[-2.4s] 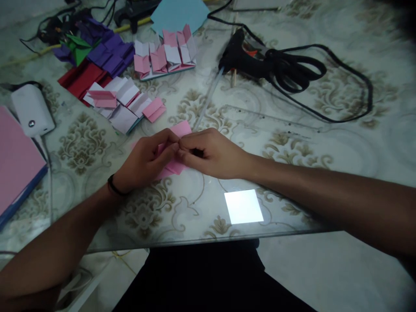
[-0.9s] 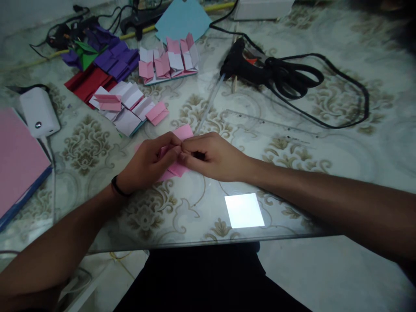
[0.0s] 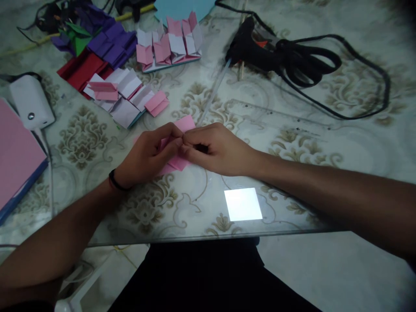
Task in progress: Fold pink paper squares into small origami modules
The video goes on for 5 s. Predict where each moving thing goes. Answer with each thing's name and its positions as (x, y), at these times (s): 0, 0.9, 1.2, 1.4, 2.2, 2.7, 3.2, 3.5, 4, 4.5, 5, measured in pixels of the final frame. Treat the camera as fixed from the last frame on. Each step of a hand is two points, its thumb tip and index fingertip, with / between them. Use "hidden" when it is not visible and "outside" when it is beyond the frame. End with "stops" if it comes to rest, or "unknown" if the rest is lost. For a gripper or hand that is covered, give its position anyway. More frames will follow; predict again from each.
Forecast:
folded pink origami paper: (174, 147) (175, 147) (173, 148) (172, 149) (170, 148) (166, 131) (166, 137) (166, 136) (169, 133) (166, 128) (170, 131)
left hand: (180, 141)/(181, 146) (180, 141)/(182, 146) (180, 142)/(180, 147) (178, 142)/(179, 147) (173, 132)/(175, 136) (168, 128)/(169, 121) (161, 125)/(170, 117) (158, 140)/(168, 122) (167, 145)/(170, 115) (165, 136)/(164, 122) (144, 114)/(166, 120)
right hand: (183, 150)/(201, 157) (183, 150)/(201, 158) (182, 150)/(201, 157) (182, 150)/(200, 158) (177, 140)/(197, 153) (177, 121)/(192, 145) (174, 132)/(192, 150) (175, 123)/(193, 147) (181, 107)/(192, 139) (189, 98)/(181, 105) (181, 117)/(182, 112)

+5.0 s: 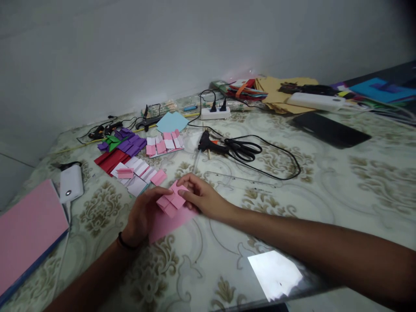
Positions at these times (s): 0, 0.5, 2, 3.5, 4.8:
folded pink origami paper: (172, 200) (175, 201) (173, 200) (177, 204) (178, 209)
left hand: (156, 191)/(169, 193) (173, 203)/(173, 190) (170, 194)/(167, 194) (171, 195)/(164, 204) (172, 199)/(165, 198)
right hand: (178, 192)/(179, 187) (176, 193)/(181, 189) (177, 189)/(180, 185) (175, 193)/(186, 196) unknown

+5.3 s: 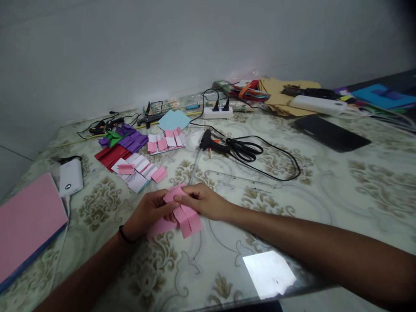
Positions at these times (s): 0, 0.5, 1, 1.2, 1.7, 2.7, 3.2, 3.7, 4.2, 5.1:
folded pink origami paper: (181, 210) (178, 212) (179, 209) (178, 206) (177, 205) (169, 196) (173, 198) (175, 197) (173, 196) (171, 196)
left hand: (179, 203)/(175, 207) (177, 203)/(169, 210) (177, 199)/(173, 209) (174, 193)/(170, 211) (173, 194)/(170, 210) (167, 189)/(165, 198) (170, 194)/(170, 202) (176, 199)/(175, 201) (170, 195)/(172, 195) (170, 195)/(169, 190)
right hand: (174, 197)/(190, 207) (174, 200)/(194, 206) (175, 195)/(189, 206) (177, 191)/(184, 204) (176, 193)/(184, 207) (182, 210)/(170, 190) (184, 202)/(175, 196) (185, 200)/(176, 198) (180, 200)/(172, 190) (179, 200)/(173, 192)

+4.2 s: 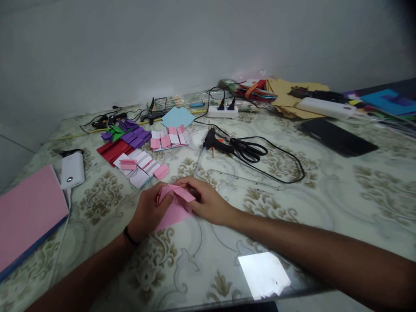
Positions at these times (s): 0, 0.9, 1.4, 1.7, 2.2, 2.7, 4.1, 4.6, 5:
folded pink origami paper: (176, 193) (173, 194) (173, 192) (170, 192) (168, 194) (175, 193) (183, 194) (182, 196) (186, 203)
left hand: (172, 192)/(174, 192) (172, 193)/(171, 187) (168, 192)/(167, 186) (170, 190)/(171, 185) (169, 188)/(169, 184) (172, 196)/(175, 188) (171, 198)/(170, 189) (173, 200)/(177, 194) (180, 198)/(180, 199)
right hand: (182, 198)/(175, 187) (181, 198)/(176, 189) (182, 194)/(180, 194) (179, 194)/(179, 181) (183, 198)/(173, 191) (184, 199)/(184, 201) (182, 192)/(180, 182) (180, 190)/(185, 184) (185, 196)/(182, 189)

